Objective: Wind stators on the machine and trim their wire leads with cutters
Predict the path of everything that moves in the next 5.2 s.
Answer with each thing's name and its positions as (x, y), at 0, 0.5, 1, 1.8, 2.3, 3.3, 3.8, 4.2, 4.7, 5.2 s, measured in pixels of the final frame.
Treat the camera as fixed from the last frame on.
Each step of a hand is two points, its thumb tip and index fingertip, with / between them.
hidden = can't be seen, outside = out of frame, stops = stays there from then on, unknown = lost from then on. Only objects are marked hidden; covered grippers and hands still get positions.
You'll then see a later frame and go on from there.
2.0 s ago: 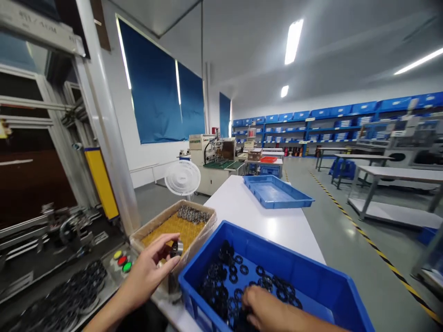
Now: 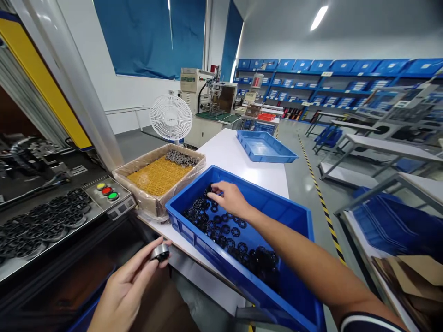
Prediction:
silver metal stator core: (160, 253) (144, 268) (151, 281) (157, 277) (158, 280) (165, 290) (27, 310) outside hidden hidden
black plastic end cap: (163, 259) (150, 266) hidden hidden hidden hidden hidden hidden hidden hidden
left hand: (158, 261)/(163, 239) (164, 273)/(166, 242) (174, 297)/(168, 254) (177, 292)/(169, 255) (176, 297)/(171, 258) (172, 305)/(177, 259) (68, 299)/(82, 269) outside (102, 187)/(102, 172) (189, 168)/(188, 162)
right hand: (204, 203)/(205, 197) (212, 215)/(214, 212) (182, 265)/(170, 265) (179, 280)/(166, 265) (176, 290)/(167, 264) (175, 303)/(163, 249) (190, 256)/(182, 233) unknown

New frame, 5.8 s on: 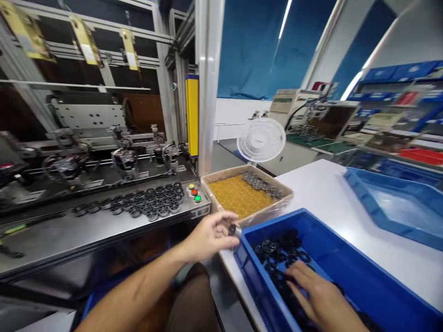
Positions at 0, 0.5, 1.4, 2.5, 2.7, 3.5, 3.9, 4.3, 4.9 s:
silver metal stator core: (235, 231) outside outside (221, 290) (222, 299) outside outside outside outside
black plastic end cap: hidden outside outside (220, 299) hidden hidden hidden hidden hidden
left hand: (242, 239)/(238, 220) outside outside/(249, 326) (225, 306)/(227, 279) outside/(234, 298) outside/(246, 328) outside/(245, 331) outside/(246, 323) outside
right hand: (291, 279)/(282, 276) outside outside (296, 269)/(297, 261) (296, 268)/(297, 262) outside outside outside outside

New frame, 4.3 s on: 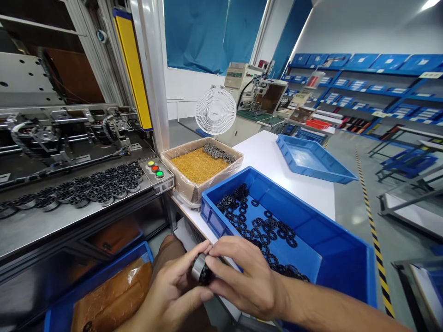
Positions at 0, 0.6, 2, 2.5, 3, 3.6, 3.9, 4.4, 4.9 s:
silver metal stator core: (199, 268) (204, 282) hidden hidden hidden hidden hidden hidden hidden
silver metal stator core: hidden hidden hidden hidden (207, 197) (189, 264) (197, 268) stops
left hand: (209, 287)/(210, 244) (204, 296)/(213, 259) (170, 166)/(171, 157) (222, 160)/(221, 155) (212, 203)/(209, 185) (190, 282)/(193, 252) (203, 291)/(202, 248) (208, 295)/(206, 253) (208, 294)/(206, 253)
right hand: (214, 287)/(206, 262) (210, 295)/(202, 260) (251, 243)/(242, 245) unknown

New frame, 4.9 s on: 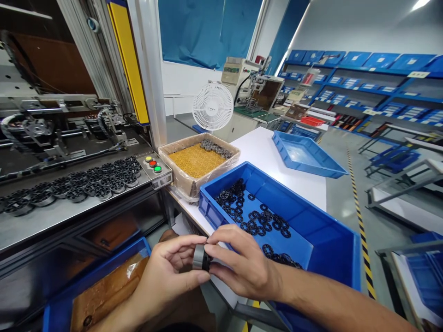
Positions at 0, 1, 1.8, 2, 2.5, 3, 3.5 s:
silver metal stator core: (199, 257) (195, 256) (181, 247) (178, 248) (194, 256) (196, 258) (195, 261)
black plastic end cap: (206, 259) (200, 263) (175, 248) (172, 249) hidden hidden hidden
left hand: (208, 279)/(206, 241) (199, 264)/(202, 241) (190, 260)/(191, 232) (186, 266)/(188, 232) (204, 280)/(201, 239) (210, 283)/(206, 242) (208, 290)/(206, 245)
right hand: (213, 267)/(206, 248) (199, 281)/(205, 236) (248, 204)/(249, 200) (250, 202)/(251, 200) (207, 270)/(202, 256) (211, 266)/(204, 250) (209, 275)/(205, 252)

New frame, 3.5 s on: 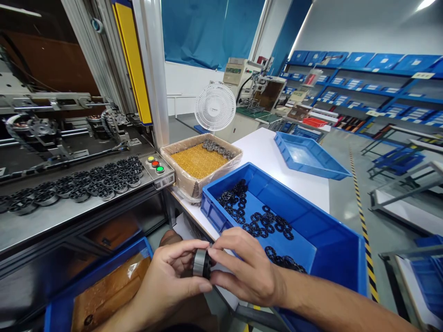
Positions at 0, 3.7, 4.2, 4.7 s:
silver metal stator core: hidden (210, 175) (181, 258) (189, 274)
black plastic end cap: hidden hidden (202, 257) (196, 277)
left hand: (213, 293)/(210, 248) (213, 180)/(212, 168) (191, 284)/(187, 242) (200, 298)/(196, 255)

